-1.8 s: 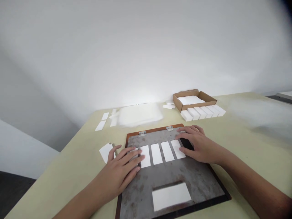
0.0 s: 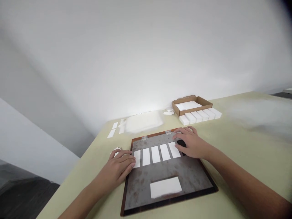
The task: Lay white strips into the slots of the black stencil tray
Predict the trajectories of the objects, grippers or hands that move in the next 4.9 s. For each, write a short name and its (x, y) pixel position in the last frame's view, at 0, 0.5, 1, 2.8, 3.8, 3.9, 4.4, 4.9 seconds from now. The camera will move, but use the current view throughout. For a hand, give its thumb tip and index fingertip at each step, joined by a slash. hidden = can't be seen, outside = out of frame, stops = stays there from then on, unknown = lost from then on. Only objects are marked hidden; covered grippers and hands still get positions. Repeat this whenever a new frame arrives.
hinged slotted metal stencil lid: (162, 162) (162, 162) (162, 162) hidden (144, 118) stops
translucent film strip: hidden hidden hidden (135, 164) (135, 164) (135, 164) (135, 158) (135, 157)
left hand: (132, 165)/(137, 165) (152, 163)/(158, 157) (158, 169)/(162, 156) unknown
right hand: (177, 145)/(175, 142) (173, 147)/(168, 142) (168, 152)/(165, 146) (177, 134)/(175, 126) (130, 190)/(137, 162) (130, 190)/(138, 163) (134, 166)/(139, 161) (134, 158)/(129, 147)

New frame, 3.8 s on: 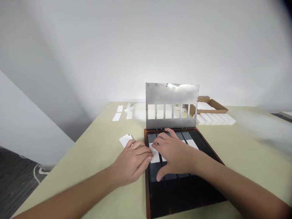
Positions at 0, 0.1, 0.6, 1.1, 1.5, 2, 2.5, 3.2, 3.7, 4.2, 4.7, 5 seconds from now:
translucent film strip: (154, 155) (154, 155) (155, 150) (155, 147) (155, 147) (155, 147) (155, 148) (155, 149) (155, 148) (155, 149) (154, 151) (154, 152)
left hand: (149, 157)/(156, 159) (150, 157)/(156, 158) (154, 201)/(164, 182) (153, 172)/(161, 164) (150, 163)/(154, 159) (145, 156)/(154, 153) (153, 179)/(161, 164) (150, 165)/(158, 155) (152, 178)/(160, 165) (154, 171)/(160, 160) stops
right hand: (154, 184)/(155, 153) (153, 185)/(155, 154) (153, 158)/(156, 153) (155, 149)/(147, 136) (151, 163)/(146, 136) (150, 159)/(145, 140) (153, 151)/(146, 140) (152, 164)/(146, 142) (153, 153)/(147, 142) (156, 144)/(148, 137) (155, 145)/(154, 143) (156, 146)/(155, 148)

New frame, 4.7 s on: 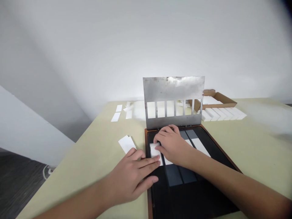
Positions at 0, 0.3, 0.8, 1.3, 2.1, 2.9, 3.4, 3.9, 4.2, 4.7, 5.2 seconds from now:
translucent film strip: (167, 156) (167, 156) (167, 156) (167, 156) (167, 156) (167, 156) (169, 154) (169, 150) stops
left hand: (156, 178)/(163, 163) (156, 177)/(163, 162) (156, 176)/(163, 162) (153, 170)/(162, 164) (154, 172)/(163, 165) (163, 166)/(170, 157) (162, 162)/(170, 158) (172, 199)/(181, 174) (170, 183)/(175, 167) (164, 171)/(171, 162) (161, 162)/(168, 152)
right hand: (157, 146)/(155, 144) (158, 147)/(157, 149) (158, 149)/(159, 154) (160, 151)/(161, 155) (166, 146)/(170, 154) (173, 156)/(169, 154) (170, 173)/(167, 150) (170, 148)/(163, 140) (165, 165)/(157, 137) (170, 170)/(160, 142) (169, 154)/(161, 144)

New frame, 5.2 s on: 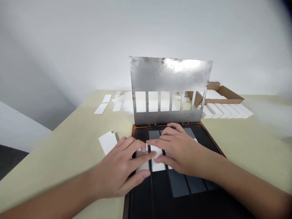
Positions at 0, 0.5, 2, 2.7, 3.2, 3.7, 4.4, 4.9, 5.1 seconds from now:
translucent film strip: (157, 153) (157, 153) (158, 158) (159, 158) (159, 159) stops
left hand: (145, 171)/(156, 157) (151, 189)/(160, 173) outside/(158, 188) unknown
right hand: (157, 158)/(149, 145) (163, 150)/(150, 145) (174, 149)/(149, 142) (161, 154)/(150, 143) (163, 149)/(149, 143) (160, 155)/(148, 145) (159, 157)/(149, 147) (159, 163)/(148, 147) (156, 181)/(148, 148)

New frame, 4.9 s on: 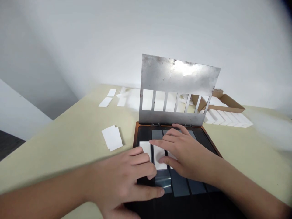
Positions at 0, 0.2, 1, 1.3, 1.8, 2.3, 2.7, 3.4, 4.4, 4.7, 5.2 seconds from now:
translucent film strip: (160, 158) (160, 158) (160, 152) (159, 150) (159, 151) (160, 151) (159, 152) (158, 151) (159, 150) (158, 154) (158, 154)
left hand: outside/(164, 193) outside/(164, 194) (148, 215)/(164, 182) outside/(171, 180) (150, 207)/(166, 172) (151, 211)/(165, 169) (151, 199)/(164, 163) (149, 203)/(167, 170) (152, 189)/(163, 166) stops
right hand: (161, 160)/(151, 144) (158, 177)/(151, 145) (161, 158)/(150, 138) (164, 153)/(150, 139) (168, 154)/(151, 142) (169, 162)/(151, 141) (157, 181)/(151, 141) (164, 148)/(151, 141) (160, 148)/(154, 136) (161, 149)/(160, 153) (161, 150)/(162, 156)

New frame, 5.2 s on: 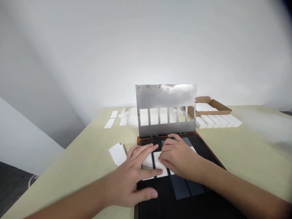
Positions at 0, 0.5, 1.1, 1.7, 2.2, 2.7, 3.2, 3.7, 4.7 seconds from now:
translucent film strip: (173, 164) (173, 164) (173, 164) (173, 164) (174, 162) (173, 157) stops
left hand: (155, 197)/(164, 172) (156, 199)/(162, 174) (171, 167)/(165, 171) (164, 163)/(171, 164) (170, 180)/(174, 176) (179, 198)/(179, 178) (176, 185)/(176, 167) (176, 183)/(181, 175) (171, 178)/(172, 168)
right hand: (161, 159)/(164, 164) (163, 164)/(166, 171) (185, 153)/(174, 151) (182, 162)/(170, 153) (180, 189)/(171, 156) (174, 160)/(168, 147) (178, 167)/(170, 147) (181, 159)/(170, 151) (169, 162)/(164, 152)

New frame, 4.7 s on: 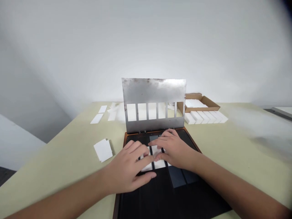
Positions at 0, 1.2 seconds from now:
left hand: (153, 174)/(155, 164) (155, 177)/(163, 166)
right hand: (154, 159)/(150, 148) (156, 148)/(154, 144)

